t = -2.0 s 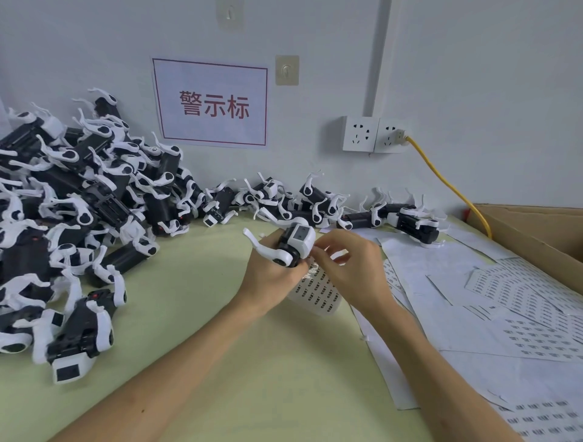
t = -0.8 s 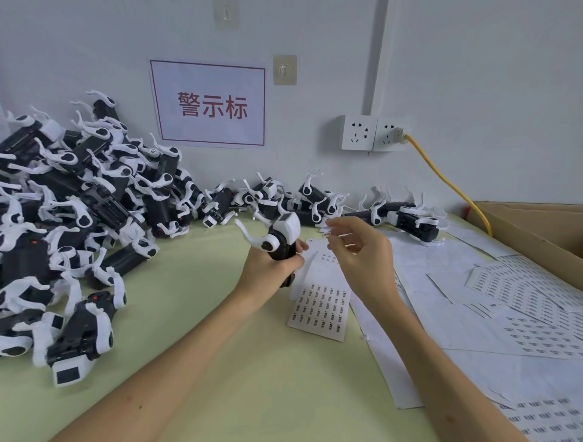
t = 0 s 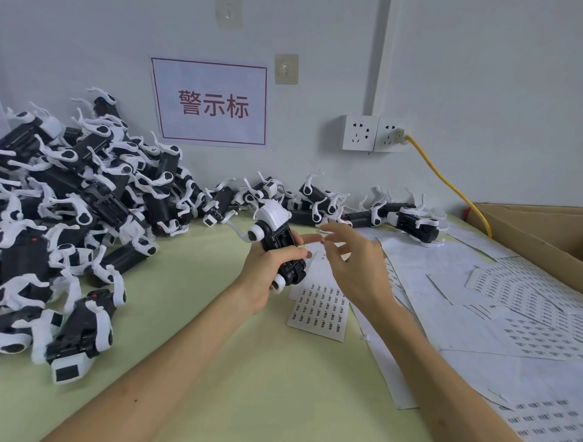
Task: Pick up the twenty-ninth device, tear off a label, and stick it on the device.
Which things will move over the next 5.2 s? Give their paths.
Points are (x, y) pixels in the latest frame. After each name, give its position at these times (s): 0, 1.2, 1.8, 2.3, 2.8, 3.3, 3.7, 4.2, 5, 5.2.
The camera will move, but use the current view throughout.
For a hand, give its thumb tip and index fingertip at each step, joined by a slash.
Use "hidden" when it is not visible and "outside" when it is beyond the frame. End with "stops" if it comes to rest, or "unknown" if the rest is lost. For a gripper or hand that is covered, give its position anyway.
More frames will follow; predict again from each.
black and white robot dog toy: (281, 246) (288, 248) (272, 243) (298, 223) (329, 239) (323, 254) (305, 238) (309, 241) stops
left hand: (306, 254)/(298, 247) (309, 260)/(305, 256) (274, 210)/(288, 234) (306, 221)/(328, 229) (296, 232)/(312, 248) (320, 248)/(330, 254) (304, 231)/(307, 232) (316, 240)/(307, 230) (318, 245)/(307, 230) (318, 248)/(306, 230)
right hand: (327, 242)/(318, 226) (325, 246)/(325, 245) (300, 249)/(326, 210) (319, 229)/(340, 207) (357, 209)/(343, 217) (337, 211)/(340, 212) (341, 223)/(340, 224) (328, 230)/(324, 238) (326, 233)/(326, 242) (325, 233)/(326, 242)

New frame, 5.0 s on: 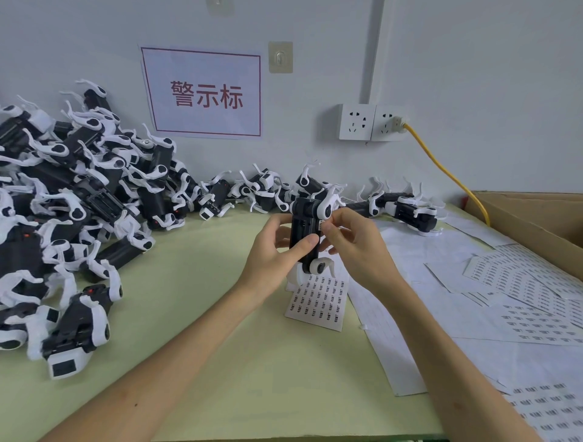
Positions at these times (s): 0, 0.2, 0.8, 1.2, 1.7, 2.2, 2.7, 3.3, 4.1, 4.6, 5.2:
black and white robot dog toy: (306, 233) (305, 234) (304, 235) (304, 235) (304, 236) (302, 232) (293, 234) (294, 236) (294, 236) (295, 240) (313, 250)
small label sticker: hidden hidden hidden hidden hidden (306, 214) hidden hidden hidden hidden (324, 247)
left hand: (315, 236)/(303, 221) (315, 238)/(303, 221) (316, 242)/(300, 223) (317, 242)/(299, 221) (318, 244)/(300, 223) (303, 225)/(311, 227) (299, 212)/(309, 230) (301, 224)/(312, 233) (291, 225)/(313, 235) (294, 222)/(311, 242) (315, 255)/(311, 231)
right hand: (323, 223)/(323, 233) (322, 224)/(323, 233) (323, 226)/(324, 236) (323, 226)/(323, 237) (321, 230)/(325, 239) (320, 222)/(316, 233) (305, 239)/(307, 242) (301, 244)/(306, 248) (299, 244)/(305, 249) (298, 247)/(303, 253) (330, 225)/(324, 194)

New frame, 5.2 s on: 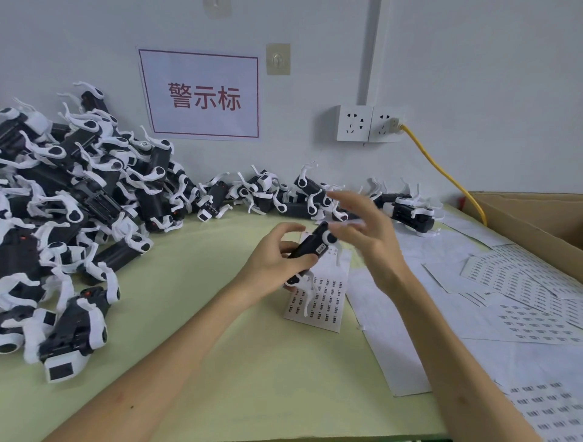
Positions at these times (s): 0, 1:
black and white robot dog toy: (311, 251) (336, 213)
left hand: (313, 256)/(309, 232) (299, 230)/(305, 233)
right hand: (327, 226)/(322, 195) (358, 213)/(351, 214)

